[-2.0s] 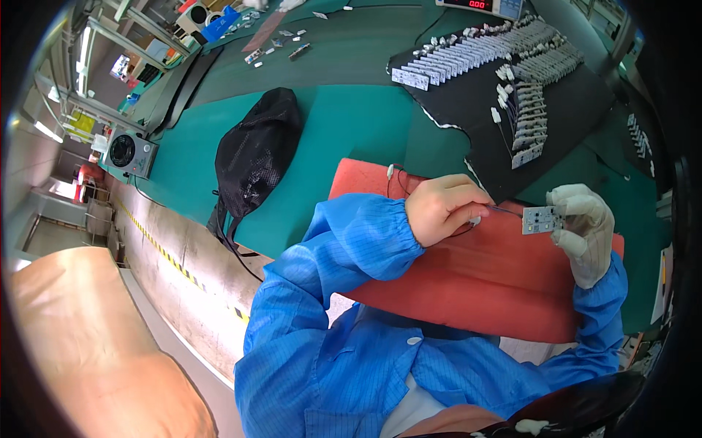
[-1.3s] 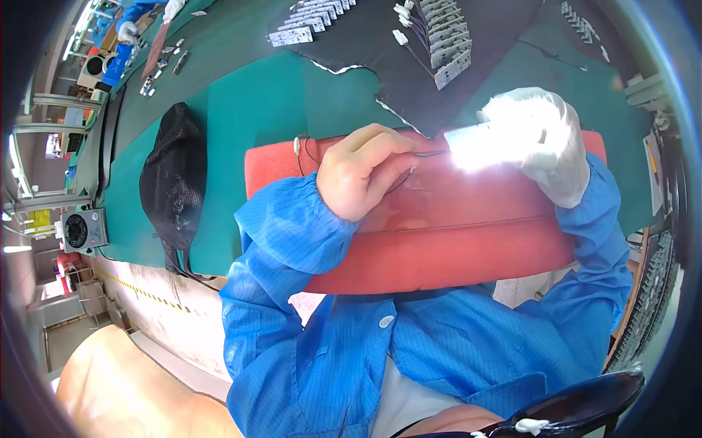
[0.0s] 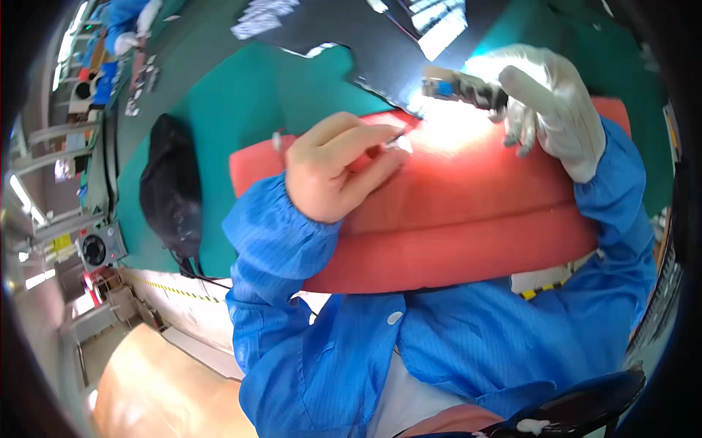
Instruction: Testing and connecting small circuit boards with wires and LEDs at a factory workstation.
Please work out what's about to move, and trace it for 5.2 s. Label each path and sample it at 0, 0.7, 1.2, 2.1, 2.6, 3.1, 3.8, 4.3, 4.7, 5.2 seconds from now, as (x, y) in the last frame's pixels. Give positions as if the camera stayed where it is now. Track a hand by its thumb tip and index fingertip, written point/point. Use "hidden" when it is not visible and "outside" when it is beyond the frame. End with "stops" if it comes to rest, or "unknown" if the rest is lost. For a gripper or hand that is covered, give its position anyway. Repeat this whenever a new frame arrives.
small LED circuit board with wire: (463, 90) (159, 40) (159, 40) (159, 40) (159, 40) hidden hidden hidden hidden hidden
bunch of wired LED circuit boards: hidden hidden hidden hidden (555, 320) (508, 157) (522, 178) (525, 195) (506, 189) (520, 186)
small LED circuit board with wire: hidden hidden hidden (517, 38) (474, 52) (384, 86) (390, 108) (404, 148) (413, 172) (421, 155)
left hand: (391, 151)/(388, 128) (174, 100)/(166, 90) (243, 93)/(230, 75) (399, 134)/(416, 104) (385, 134)/(397, 108) (323, 148)/(331, 135) (307, 178)/(306, 137) (268, 208)/(307, 188) (278, 231)/(323, 182) (336, 193)/(358, 156)

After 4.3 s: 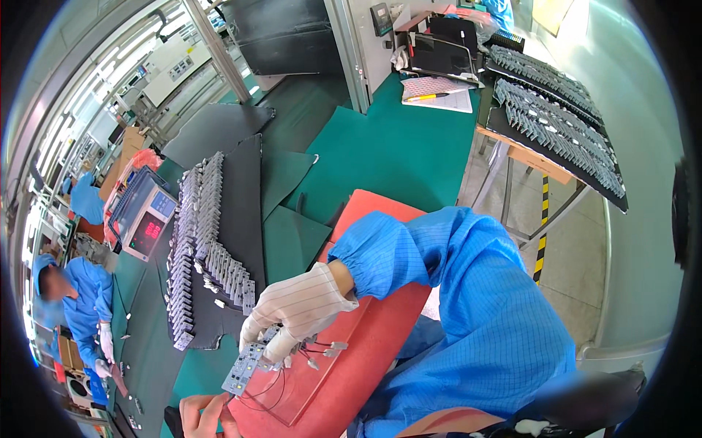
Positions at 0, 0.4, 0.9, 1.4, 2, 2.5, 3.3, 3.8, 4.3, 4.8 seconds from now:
bunch of wired LED circuit boards: (283, 348) (285, 350) (285, 345) (283, 350) (292, 349) (285, 346) (302, 314) (298, 310) (295, 311) (286, 304)
small LED circuit board with wire: (245, 368) (257, 375) (260, 369) (263, 356) (258, 346) (296, 339) (313, 330) (287, 309) (286, 303) (219, 316)
small LED circuit board with wire: hidden hidden hidden hidden hidden hidden hidden (269, 325) (275, 322) (265, 312)
left hand: (228, 414)/(232, 399) (233, 417)/(229, 393) (249, 397)/(241, 380) (242, 389)/(241, 380) (250, 393)/(244, 379) (281, 372)/(273, 364) (279, 369)/(269, 363) (280, 368)/(267, 361) (278, 369)/(266, 360) (195, 368)/(195, 360)
right hand: (278, 364)/(251, 352) (289, 368)/(261, 352) (284, 363)/(263, 350) (279, 355)/(272, 350) (276, 343)/(281, 345) (289, 341)/(272, 340) (307, 320)/(291, 321) (269, 300)/(294, 306) (264, 302)/(282, 304) (254, 287)/(279, 310)

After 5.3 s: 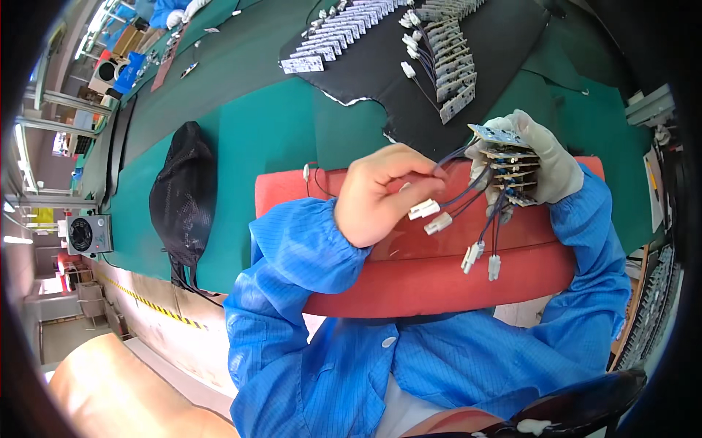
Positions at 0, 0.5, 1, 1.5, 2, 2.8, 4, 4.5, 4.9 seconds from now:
bunch of wired LED circuit boards: (510, 170) (503, 190) (525, 187) (524, 185) (519, 183) (518, 174) (509, 196) (515, 202) (529, 193)
small LED circuit board with wire: (499, 137) (486, 138) (497, 160) (472, 148) (468, 148) (248, 36) stops
small LED circuit board with wire: hidden hidden hidden (514, 173) (510, 172) (506, 146) (477, 145) (493, 189) (488, 163)
left hand: (435, 193)/(440, 182) (402, 170)/(416, 160) (414, 187)/(417, 174) (412, 194)/(416, 179) (409, 200)/(413, 184) (303, 103)/(319, 92) (424, 197)/(421, 175) (422, 200)/(409, 185) (417, 198)/(410, 184)
right hand: (515, 109)/(479, 156) (512, 168)/(468, 157) (523, 184)/(501, 157) (505, 130)/(499, 158) (498, 128)/(495, 167) (536, 132)/(475, 136) (493, 166)/(464, 165) (510, 206)/(489, 178) (514, 150)/(505, 179)

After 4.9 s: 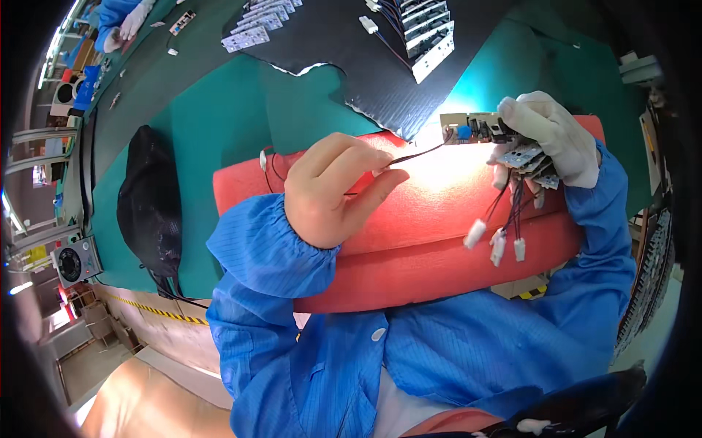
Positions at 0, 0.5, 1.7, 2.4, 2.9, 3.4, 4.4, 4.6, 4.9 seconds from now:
bunch of wired LED circuit boards: (529, 163) (529, 162) (508, 161) (501, 182) (528, 153) (526, 176) (531, 168) stops
small LED circuit board with wire: (476, 128) (488, 130) (155, 22) stops
small LED circuit board with wire: hidden hidden (522, 159) (512, 160) (511, 171) (485, 143) (545, 120) (508, 125) (444, 170)
left hand: (395, 177)/(383, 163) (396, 181)/(388, 167) (322, 103)/(339, 97) (364, 125)/(374, 106) (391, 172)/(389, 153) (387, 175)/(384, 156) (379, 174)/(382, 148) (381, 175)/(375, 141) (348, 131)/(355, 127)
right hand: (509, 114)/(498, 146) (501, 100)/(504, 138) (501, 136)/(454, 97) (479, 160)/(441, 131) (507, 160)/(500, 109) (519, 129)/(503, 148) (522, 110)/(501, 136) (513, 99)/(496, 127) (528, 73)/(484, 105)

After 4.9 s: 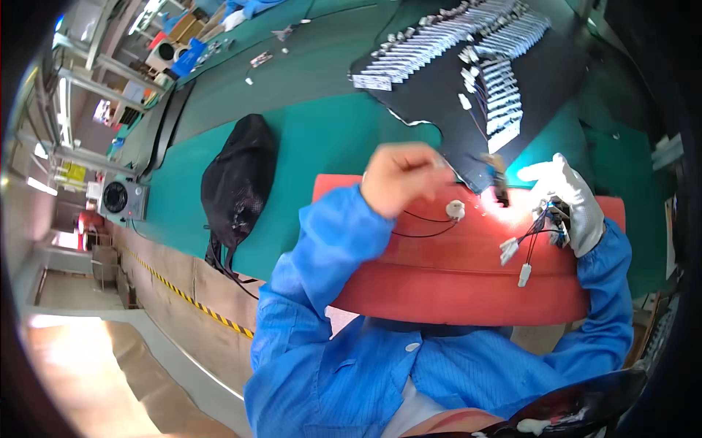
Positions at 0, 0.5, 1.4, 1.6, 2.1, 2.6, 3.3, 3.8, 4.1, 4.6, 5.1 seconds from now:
bunch of wired LED circuit boards: (557, 219) (525, 193) (512, 203) (515, 203) (536, 210) (527, 219) (531, 218) (549, 231) (553, 227) (552, 222) (545, 194)
small LED circuit board with wire: (497, 178) (279, 62) stops
small LED circuit board with wire: hidden (527, 179) (504, 159) (508, 162) (517, 177) (515, 171) (521, 180) (511, 166) (509, 165) (513, 164) (361, 64)
small LED circuit board with wire: hidden hidden hidden hidden hidden (523, 219) (531, 218) (549, 231) (553, 227) (552, 222) (532, 177)
left hand: (434, 171)/(438, 170) (477, 205)/(479, 197) (458, 189)/(464, 182) (468, 207)/(468, 197) (455, 202)/(453, 193) (449, 192)/(439, 178) (462, 214)/(447, 199) (460, 217)/(450, 202) (455, 216)/(450, 202) (452, 212)/(450, 200) (336, 95)/(339, 90)
right hand: (561, 149)/(528, 173) (532, 132)/(500, 144) (513, 157)/(492, 173) (519, 147)/(495, 158) (521, 161)/(505, 177) (523, 195)/(507, 190) (536, 206)/(521, 166) (534, 178)/(532, 221) (535, 174)/(533, 221) (536, 176)/(537, 205) (544, 160)/(515, 155)

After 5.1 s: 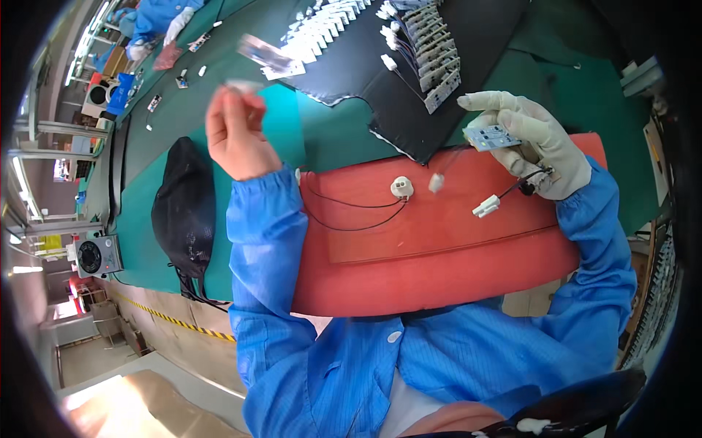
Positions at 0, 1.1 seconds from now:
bunch of wired LED circuit boards: (510, 153) (513, 196)
small LED circuit board with wire: (267, 55) (201, 48)
small LED circuit board with wire: (491, 136) (477, 175)
left hand: (248, 96)/(252, 89) (414, 194)/(403, 179)
right hand: (503, 115)/(467, 113) (500, 178)/(472, 151)

